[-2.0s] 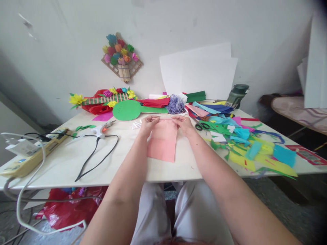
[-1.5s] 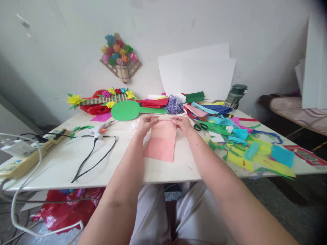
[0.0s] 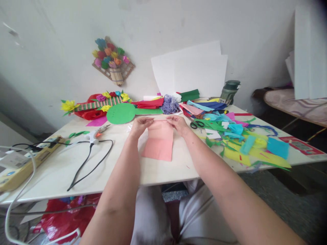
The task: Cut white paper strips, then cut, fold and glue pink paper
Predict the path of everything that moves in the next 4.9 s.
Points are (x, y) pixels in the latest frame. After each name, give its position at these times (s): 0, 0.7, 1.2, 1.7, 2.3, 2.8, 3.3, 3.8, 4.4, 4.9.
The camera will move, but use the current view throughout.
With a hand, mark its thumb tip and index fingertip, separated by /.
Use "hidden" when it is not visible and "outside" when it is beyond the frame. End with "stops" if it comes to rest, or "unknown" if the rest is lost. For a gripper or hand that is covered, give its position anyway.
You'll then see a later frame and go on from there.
pink paper sheet: (159, 140) (160, 140) (159, 140) (160, 139) (159, 139) (159, 139) (162, 138) (162, 139) (160, 133) (163, 131)
left hand: (154, 122)/(154, 119) (155, 121)/(154, 119) (156, 124)/(153, 125) (155, 123)/(152, 124) (152, 122)/(152, 120) (153, 123)/(152, 122) (156, 127)/(157, 123) (157, 126)/(155, 129) (152, 121)/(150, 126) (155, 122)/(152, 127)
right hand: (167, 121)/(167, 119) (166, 121)/(167, 118) (166, 122)/(166, 119) (167, 121)/(168, 119) (166, 123)/(166, 121) (166, 122)/(166, 120) (167, 121)/(168, 118) (163, 123)/(164, 117) (164, 128)/(164, 126) (170, 123)/(170, 126)

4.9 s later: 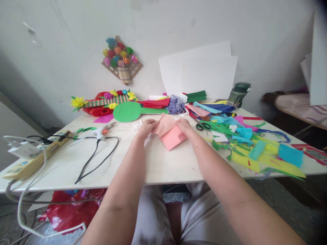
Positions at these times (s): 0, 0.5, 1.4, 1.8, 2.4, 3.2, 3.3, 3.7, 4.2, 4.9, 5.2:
left hand: (161, 121)/(158, 126) (163, 122)/(161, 127) (165, 125)/(161, 129) (164, 125)/(163, 128) (167, 125)/(165, 129) (164, 123)/(163, 126) (164, 123)/(163, 127) (164, 123)/(163, 128) (161, 123)/(159, 129) (160, 126)/(158, 131) (160, 127)/(159, 130)
right hand: (176, 124)/(175, 126) (177, 123)/(179, 125) (173, 129)/(169, 129) (170, 124)/(167, 124) (168, 125)/(166, 126) (175, 118)/(175, 121) (179, 115)/(179, 119) (183, 117)/(183, 114) (163, 134)/(167, 121) stops

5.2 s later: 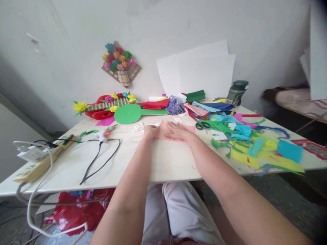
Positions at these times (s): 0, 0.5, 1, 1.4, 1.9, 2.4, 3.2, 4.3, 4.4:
right hand: (165, 135)/(166, 123) (164, 135)/(166, 123) (170, 125)/(168, 126) (167, 122)/(165, 119) (161, 119)/(163, 123) (159, 122)/(162, 122) (173, 124)/(176, 121) (177, 132)/(185, 127) (177, 132)/(184, 127)

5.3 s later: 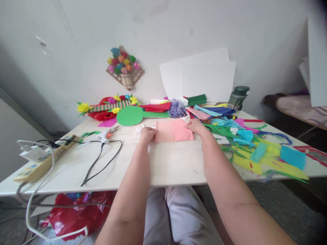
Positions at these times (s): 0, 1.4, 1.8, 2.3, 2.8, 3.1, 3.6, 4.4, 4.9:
pink paper sheet: (174, 131) hidden hidden (153, 131) (150, 131) (153, 129) (154, 131) stops
white hot glue gun: (106, 135) (106, 135) (102, 136) (91, 122) (151, 98) (166, 115) (164, 120) (162, 124) (161, 124)
right hand: (185, 127)/(187, 128) (104, 142)/(104, 141) (99, 144)/(99, 141) (95, 130)/(95, 120) (141, 102)/(145, 106) (157, 121)/(160, 123) (160, 126)/(162, 128) (156, 131)/(160, 132) (156, 131)/(161, 133)

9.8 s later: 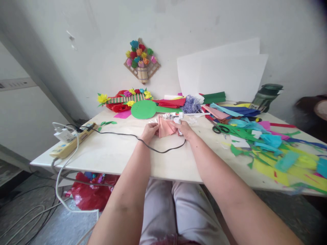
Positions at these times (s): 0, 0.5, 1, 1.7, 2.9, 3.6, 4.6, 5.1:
left hand: (162, 125)/(162, 128) (162, 125)/(163, 128) (160, 123)/(161, 125) (160, 123)/(161, 124) (159, 122)/(160, 123) (159, 122)/(160, 123) stops

